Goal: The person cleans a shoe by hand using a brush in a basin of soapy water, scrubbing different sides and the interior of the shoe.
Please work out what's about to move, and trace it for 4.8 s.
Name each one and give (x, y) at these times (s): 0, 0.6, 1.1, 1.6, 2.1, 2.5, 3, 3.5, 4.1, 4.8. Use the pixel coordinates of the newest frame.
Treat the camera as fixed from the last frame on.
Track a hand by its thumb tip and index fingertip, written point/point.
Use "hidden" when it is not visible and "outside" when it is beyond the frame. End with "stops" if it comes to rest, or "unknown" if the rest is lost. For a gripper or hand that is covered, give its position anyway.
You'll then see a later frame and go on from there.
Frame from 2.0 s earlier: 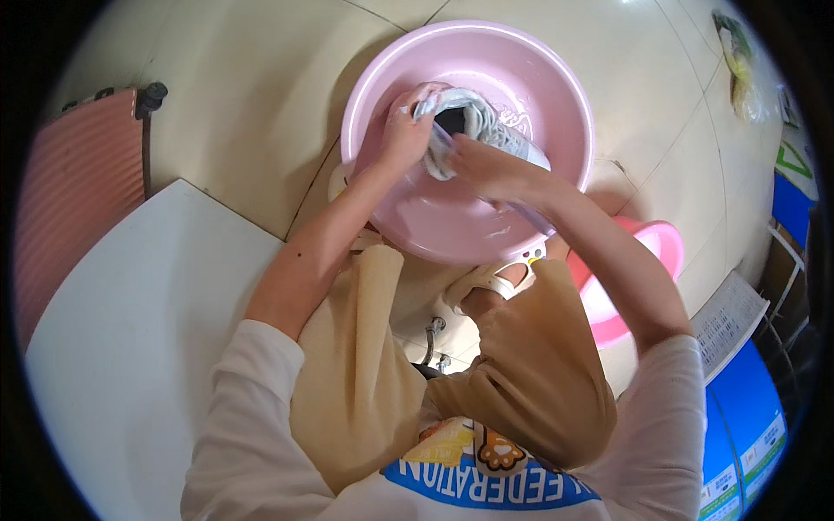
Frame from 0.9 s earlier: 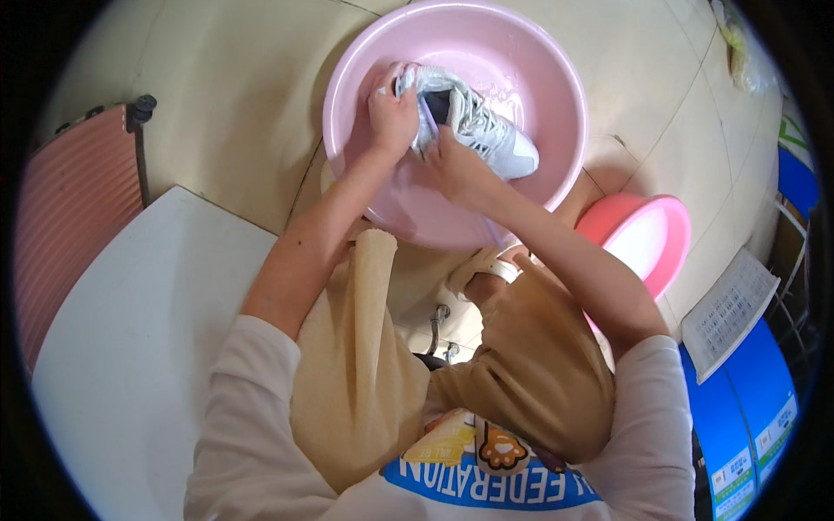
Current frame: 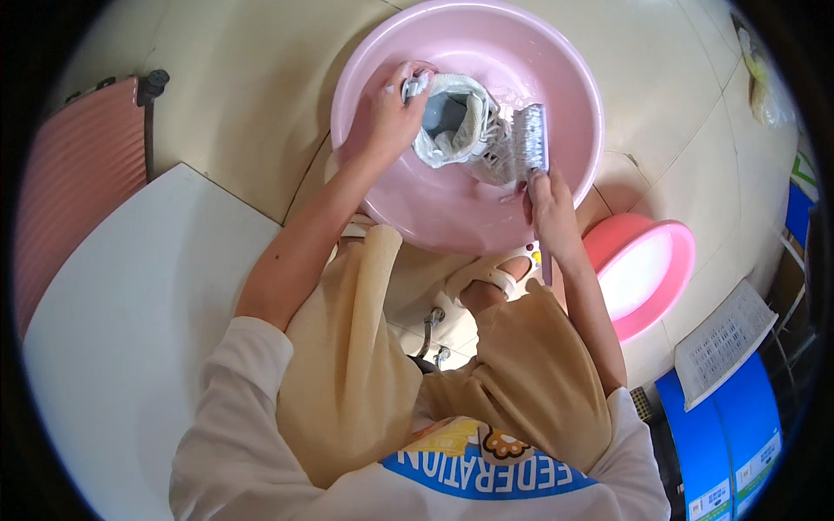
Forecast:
white high-top sneaker: (467, 130) (479, 132) (481, 110) (481, 110) (479, 101) (479, 99) (482, 104) (471, 116) (481, 123) (473, 113)
purple scrub brush: (538, 176) (531, 145) (546, 120) (542, 135) (536, 136) (513, 145) (545, 160) (536, 150) (546, 169) (508, 220)
left hand: (430, 80)/(422, 74) (450, 147)/(452, 170) (484, 125)/(494, 126) (493, 140)/(500, 124) (483, 143)/(492, 126) (473, 144)/(482, 131) (470, 153)/(476, 140) (466, 148)/(474, 137) (472, 64)/(486, 45) (415, 140)/(398, 123)
right hand: (532, 171)/(529, 157) (513, 131)/(512, 143) (532, 131)/(529, 123) (526, 112)/(553, 77) (502, 138)/(515, 91) (502, 144)/(512, 97) (523, 142)/(505, 93) (525, 142)/(546, 104) (550, 132)/(537, 124) (500, 166)/(475, 170)

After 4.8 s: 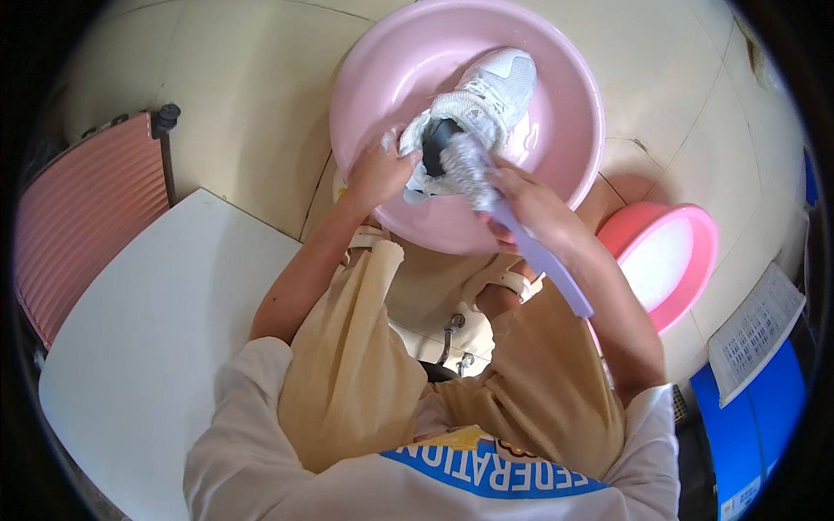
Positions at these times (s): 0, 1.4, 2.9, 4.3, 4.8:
white high-top sneaker: (472, 117) (477, 116) (468, 93) (466, 125) (463, 120)
purple scrub brush: (508, 219) (488, 197) (490, 164) hidden hidden
left hand: (417, 149)/(401, 135) (424, 159)/(427, 144) (460, 138)/(452, 89) (433, 123)/(458, 78) (431, 130)/(440, 84)
right hand: (493, 165)/(471, 173) (440, 158)/(442, 171) (475, 171)/(492, 139) (485, 154)/(487, 155) (471, 152)/(474, 133)

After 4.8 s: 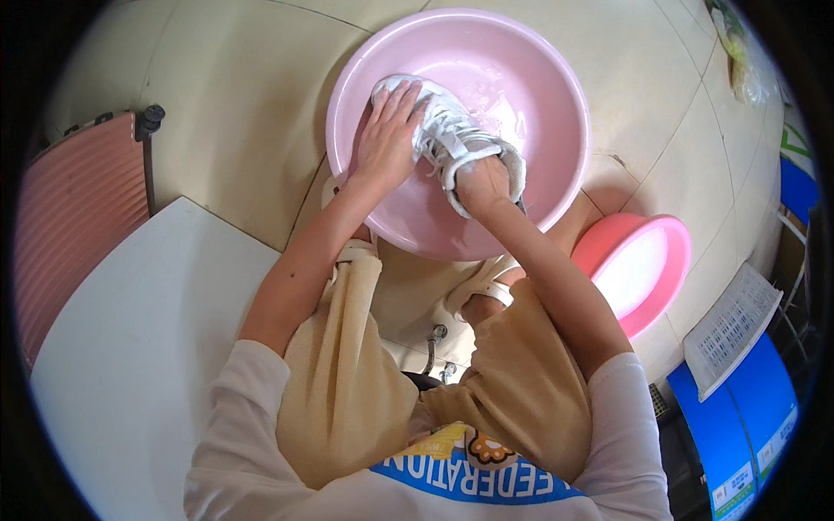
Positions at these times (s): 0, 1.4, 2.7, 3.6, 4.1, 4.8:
white high-top sneaker: (446, 135) (619, 262) (697, 344) (683, 370) (685, 371) (682, 384)
right hand: (452, 167)/(455, 148) (603, 282)/(615, 273) (679, 362)/(688, 347) (670, 402)/(684, 375) (672, 394)/(684, 377) (675, 404)/(691, 386)

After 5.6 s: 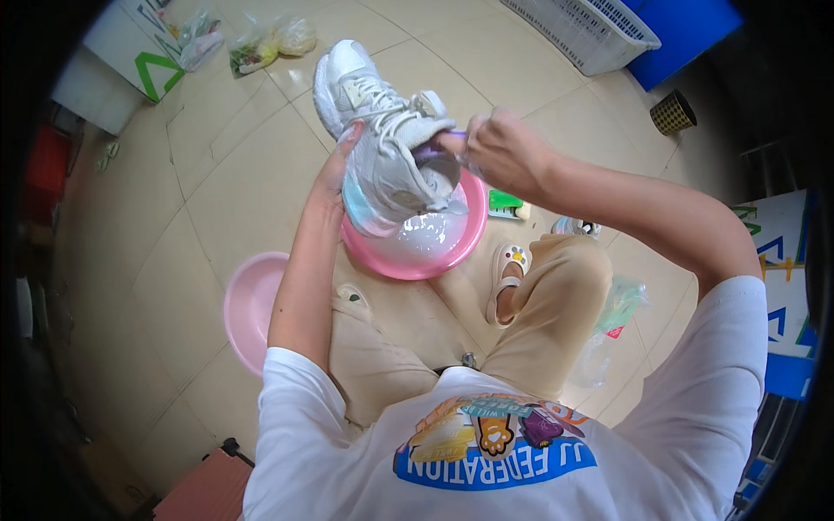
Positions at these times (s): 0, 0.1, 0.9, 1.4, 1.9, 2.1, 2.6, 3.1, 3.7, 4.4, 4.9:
white high-top sneaker: (382, 141) (377, 140) (372, 152) (364, 143) (374, 147) (373, 143) (361, 143) (356, 143) (370, 146) (409, 176) (418, 162)
purple scrub brush: (443, 146) (444, 144) (455, 132) (462, 185) (468, 176) (470, 172) (475, 164) (452, 143) (484, 96) (452, 93) (473, 92)
left hand: (360, 121)/(386, 118) (358, 123)/(381, 118) (355, 128)/(374, 128) (352, 132)/(371, 128) (362, 136)/(375, 134) (362, 132)/(374, 132) (340, 121)/(362, 118) (336, 121)/(358, 117) (340, 121)/(370, 118) (381, 135)/(407, 137) (389, 194)/(391, 200)
right hand: (475, 149)/(439, 133) (452, 157)/(427, 144) (444, 144)/(413, 138) (426, 171)/(416, 182) (452, 185)/(447, 182) (432, 211)/(433, 203) (474, 160)/(475, 181) (451, 162)/(441, 120) (467, 122)/(471, 89) (431, 107)/(418, 111) (450, 108)/(440, 111)

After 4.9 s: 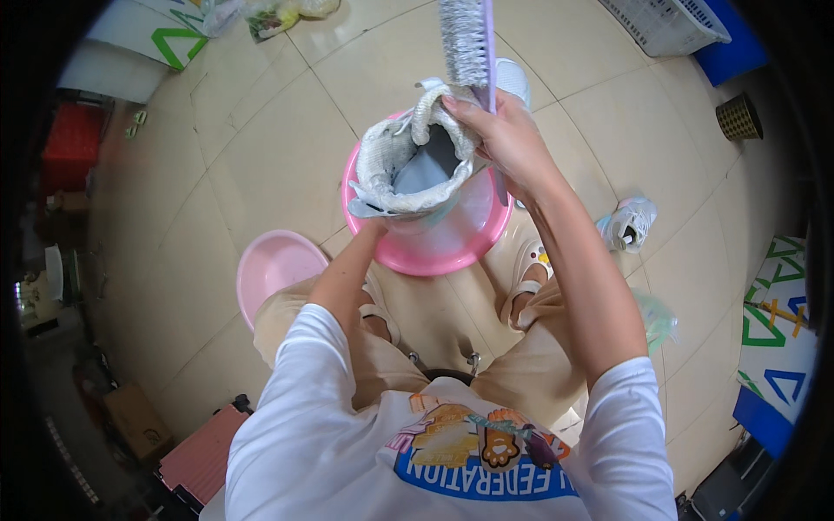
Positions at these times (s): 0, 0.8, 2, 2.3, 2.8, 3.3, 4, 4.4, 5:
white high-top sneaker: (427, 154) (433, 147) (417, 129) (405, 139) (386, 133) (396, 134) (409, 126) (411, 121) (399, 124)
purple scrub brush: (482, 78) (487, 82) (483, 111) (464, 89) (396, 139) (426, 111) (448, 102) (420, 138) (411, 135)
left hand: (404, 178)/(409, 182) (384, 183)/(378, 181) (408, 112)/(425, 105) (382, 112)/(410, 110) (362, 107)/(388, 110) (362, 106)/(392, 103) (364, 117)/(402, 99) (358, 116)/(393, 98) (346, 117)/(396, 97)
right hand: (446, 103)/(437, 104) (454, 97)/(446, 101) (453, 100)/(445, 115) (454, 119)/(465, 100) (406, 166)/(379, 106) (421, 145)/(397, 83) (440, 144)/(412, 84) (435, 146)/(404, 88) (437, 148)/(406, 93)

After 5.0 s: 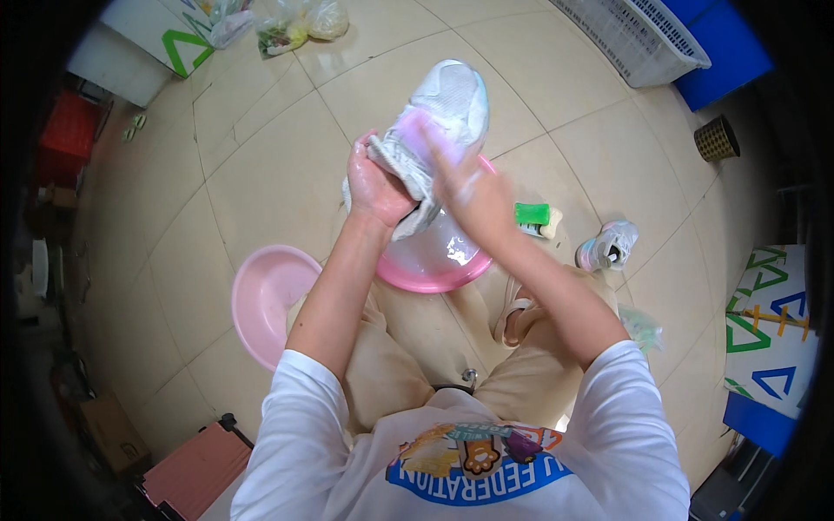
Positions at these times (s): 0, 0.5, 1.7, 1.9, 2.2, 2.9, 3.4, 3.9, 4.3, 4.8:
white high-top sneaker: (424, 141) (421, 143) (407, 151) (403, 152) (408, 160) (408, 160) (413, 167) (398, 168) (410, 175) (435, 188)
purple scrub brush: (437, 151) (485, 98) (480, 107) (506, 133) (532, 151) (506, 92) (512, 98) (502, 128) (503, 137) (557, 192)
left hand: (377, 130)/(423, 117) (381, 131)/(419, 121) (394, 137)/(416, 128) (396, 137)/(408, 131) (407, 142)/(414, 137) (404, 140)/(414, 133) (416, 146)/(423, 140) (431, 162)/(432, 154) (446, 173)/(447, 165) (459, 181)/(449, 173)
right hand: (456, 165)/(437, 113) (470, 138)/(466, 82) (474, 141)/(475, 74) (491, 160)/(495, 93) (517, 170)/(529, 110) (504, 133)/(515, 64) (507, 144)/(519, 77) (507, 160)/(505, 100) (518, 167)/(496, 114) (556, 207)/(553, 159)

